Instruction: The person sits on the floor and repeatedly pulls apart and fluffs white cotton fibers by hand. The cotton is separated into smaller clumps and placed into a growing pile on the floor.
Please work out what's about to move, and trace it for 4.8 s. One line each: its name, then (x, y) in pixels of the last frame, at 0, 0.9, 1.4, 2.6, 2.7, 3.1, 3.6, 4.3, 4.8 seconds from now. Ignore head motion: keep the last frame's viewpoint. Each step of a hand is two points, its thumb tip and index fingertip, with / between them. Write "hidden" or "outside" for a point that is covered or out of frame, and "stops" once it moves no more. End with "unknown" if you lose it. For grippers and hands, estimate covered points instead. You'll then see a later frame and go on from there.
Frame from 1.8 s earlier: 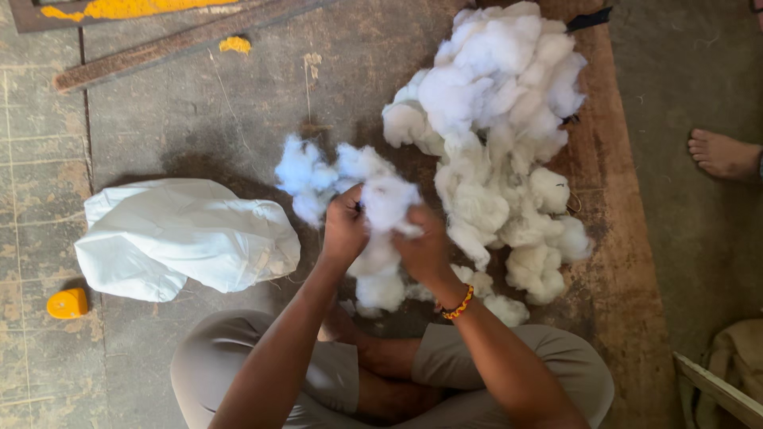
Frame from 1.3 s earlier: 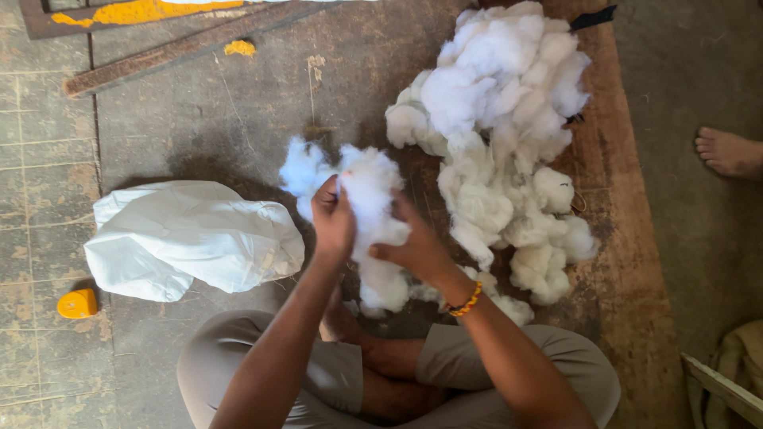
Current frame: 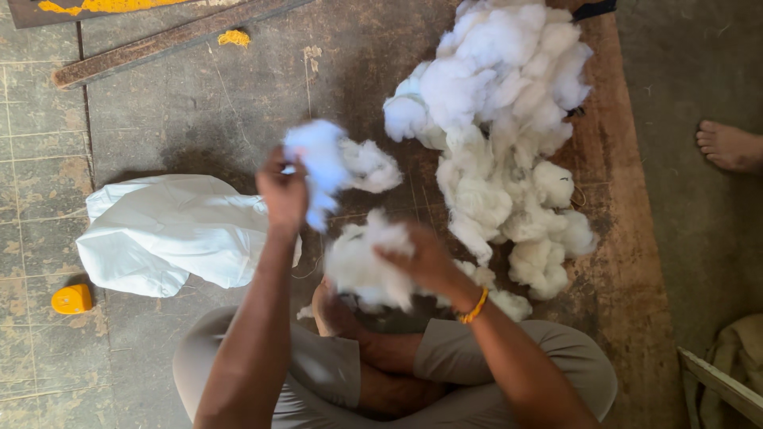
white cotton clump: (367, 260) (395, 225) (402, 216) (395, 217) (392, 217) (404, 209) stops
left hand: (304, 151)/(303, 153) (373, 209)/(375, 196) (384, 224)/(385, 188) (363, 202)/(374, 182) (338, 186)/(342, 166) (406, 222)/(399, 199) (379, 212)/(367, 180) (412, 249)/(404, 203) (374, 203)/(372, 194)
right hand: (380, 256)/(379, 243) (411, 214)/(417, 194) (414, 215)/(416, 191) (432, 189)/(412, 195) (441, 186)/(419, 194) (423, 191)/(412, 202) (444, 186)/(427, 193) (432, 193)/(422, 216) (479, 166)/(468, 202)

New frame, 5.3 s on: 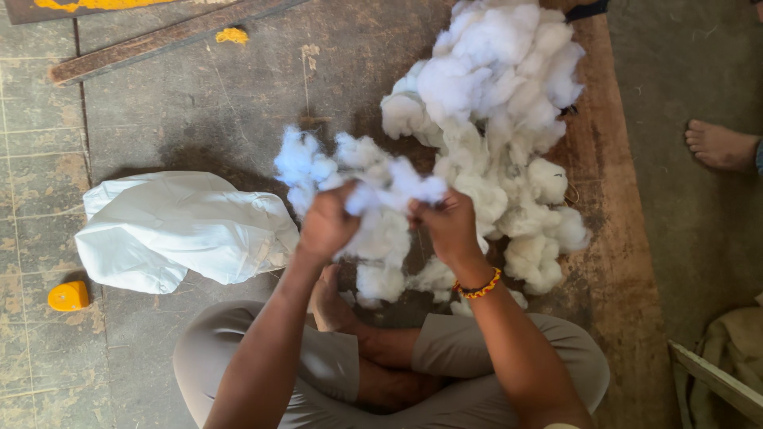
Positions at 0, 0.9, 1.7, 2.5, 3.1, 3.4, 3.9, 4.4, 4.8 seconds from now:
white cotton clump: (393, 197) (383, 218) (400, 218) (457, 210) (394, 214) (402, 228) (395, 233) (373, 237) (390, 240)
left hand: (360, 205)/(355, 179) (255, 141)/(262, 147) (309, 153)/(272, 142) (308, 170)/(310, 199) (358, 203)/(351, 206) (394, 231)/(388, 195) (389, 237)/(374, 212) (338, 196)/(331, 186) (386, 237)/(374, 233)
right hand: (414, 203)/(416, 197) (402, 219)/(402, 212) (409, 217)/(405, 207) (467, 181)/(462, 181) (457, 197)/(452, 189) (416, 228)/(410, 217) (405, 228)/(413, 221) (413, 228)/(423, 231) (415, 215)/(415, 210)

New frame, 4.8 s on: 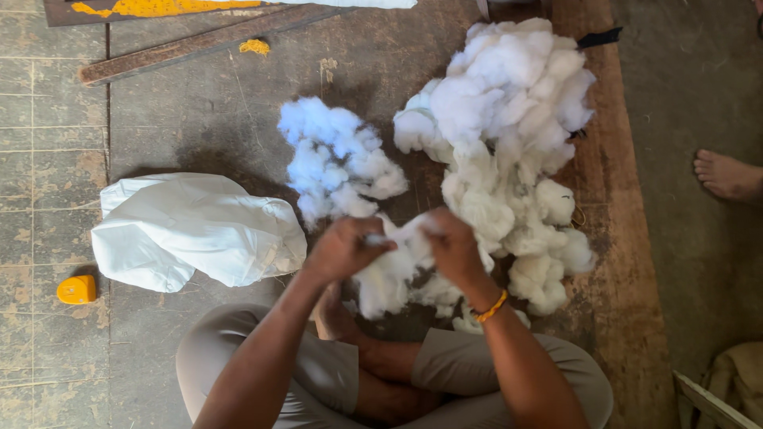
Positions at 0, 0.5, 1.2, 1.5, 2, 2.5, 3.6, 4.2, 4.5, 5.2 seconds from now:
white cotton clump: (396, 250) (395, 236) (393, 240) (401, 249) (389, 254) (377, 249) (372, 236) (391, 225) (391, 212) (404, 215)
left hand: (393, 246)/(381, 242) (403, 237)/(387, 211) (395, 235)/(391, 233) (397, 247)/(386, 251) (394, 246)/(392, 237) (373, 236)/(365, 228) (286, 161)/(269, 161) (371, 210)/(366, 205) (359, 213)/(352, 195) (385, 219)/(382, 204)
right hand: (421, 226)/(422, 222) (414, 231)/(402, 212) (426, 223)/(426, 224) (456, 204)/(454, 200) (401, 237)/(403, 236) (437, 159)/(431, 164) (401, 242)/(400, 235) (419, 220)/(414, 217) (425, 220)/(428, 213) (414, 233)/(416, 213)

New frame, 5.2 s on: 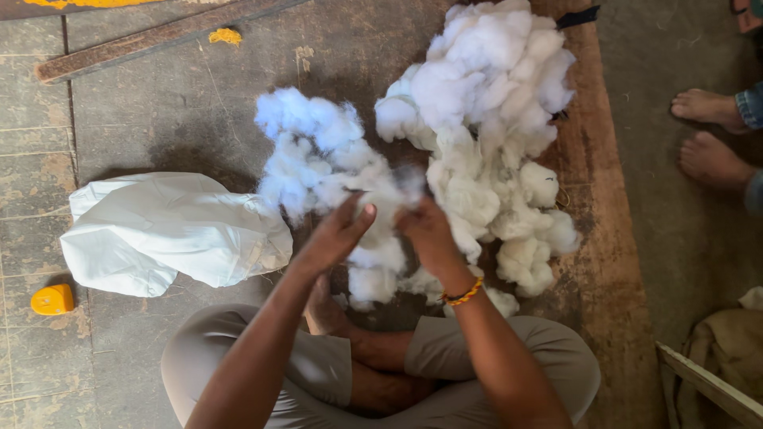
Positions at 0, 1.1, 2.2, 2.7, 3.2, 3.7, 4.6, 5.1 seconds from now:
white cotton clump: (387, 203) (398, 208) (397, 224) (384, 225) (402, 211) (398, 210) (385, 210) (375, 186)
left hand: (368, 207)/(365, 192) (376, 217)/(369, 204) (380, 225)/(374, 231) (366, 211)/(364, 219) (292, 167)/(291, 155) (375, 208)/(371, 214) (365, 199)/(362, 199) (343, 184)/(332, 170)
right hand: (399, 221)/(400, 199) (423, 203)/(423, 192) (437, 201)/(435, 182) (382, 243)/(379, 225) (420, 203)/(416, 200) (409, 206)/(408, 196) (386, 215)/(384, 200) (398, 201)/(391, 188)

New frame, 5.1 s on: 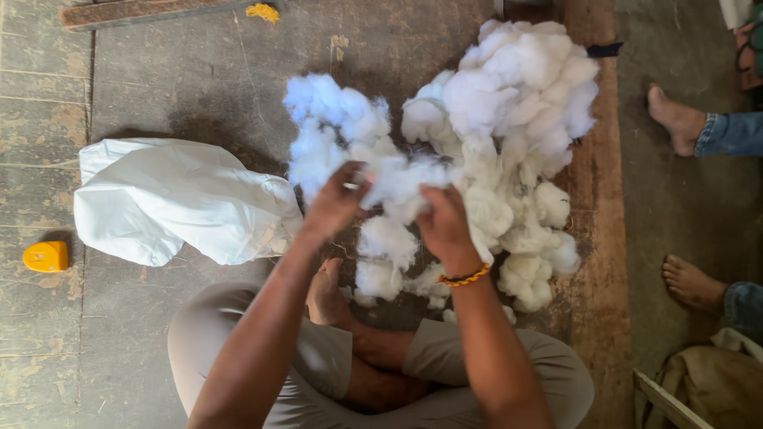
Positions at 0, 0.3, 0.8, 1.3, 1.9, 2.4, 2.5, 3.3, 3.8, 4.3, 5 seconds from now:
white cotton clump: (399, 185) (383, 174) (378, 166) (380, 167) (390, 165) (364, 116) (349, 99) hidden hidden hidden hidden
white cotton clump: (384, 257) (384, 257) (384, 257) (384, 257) (384, 257) (384, 257) (384, 257) (408, 227) (399, 211) (375, 219) (403, 210)
left hand: (369, 179)/(357, 162) (341, 157)/(327, 148) (362, 175)/(358, 160) (367, 187)/(358, 158) (367, 175)/(351, 159) (341, 135)/(306, 103) (329, 130)/(287, 101) (399, 200)/(393, 209) (392, 186)/(389, 195) (361, 159)/(371, 169) (388, 188)/(385, 179)
right hand: (419, 203)/(415, 190) (428, 172)/(437, 162) (407, 161)/(408, 166) (378, 178)/(383, 167) (407, 167)/(407, 160) (386, 151)/(389, 135) (389, 151)/(400, 122) (426, 207)/(429, 207) (405, 224)/(412, 218) (383, 247)/(389, 218) (463, 202)/(473, 187)

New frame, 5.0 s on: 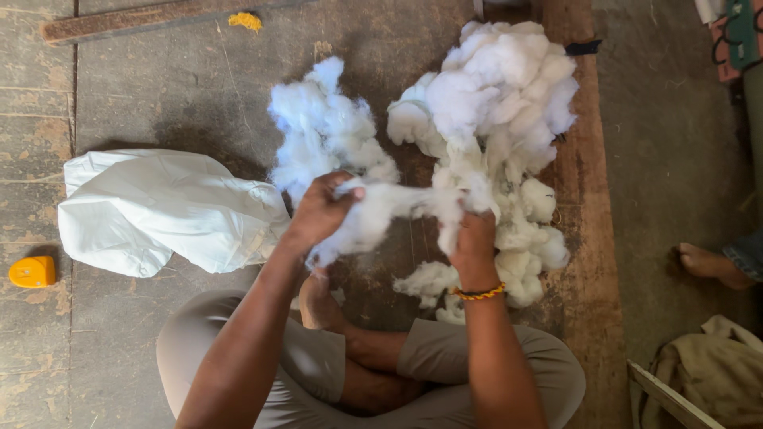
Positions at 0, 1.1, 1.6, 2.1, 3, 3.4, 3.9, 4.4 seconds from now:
white cotton clump: (381, 212) (355, 182) (300, 118) hidden hidden hidden hidden hidden
white cotton clump: (471, 197) (471, 197) (471, 197) (471, 197) (471, 197) (471, 197) (471, 197) (403, 176)
left hand: (366, 190)/(364, 182) (335, 182)/(312, 157) (276, 102)/(238, 94) (310, 140)/(286, 109) (354, 294)/(348, 283) (398, 265)/(393, 256) (431, 331)/(424, 315) (401, 208)/(384, 180)
right hand: (442, 200)/(451, 184) (386, 180)/(386, 164) (360, 118)/(371, 115) (393, 139)/(396, 119) (472, 276)/(474, 271) (460, 296)/(462, 282) (464, 219)/(465, 186) (417, 197)/(421, 176)

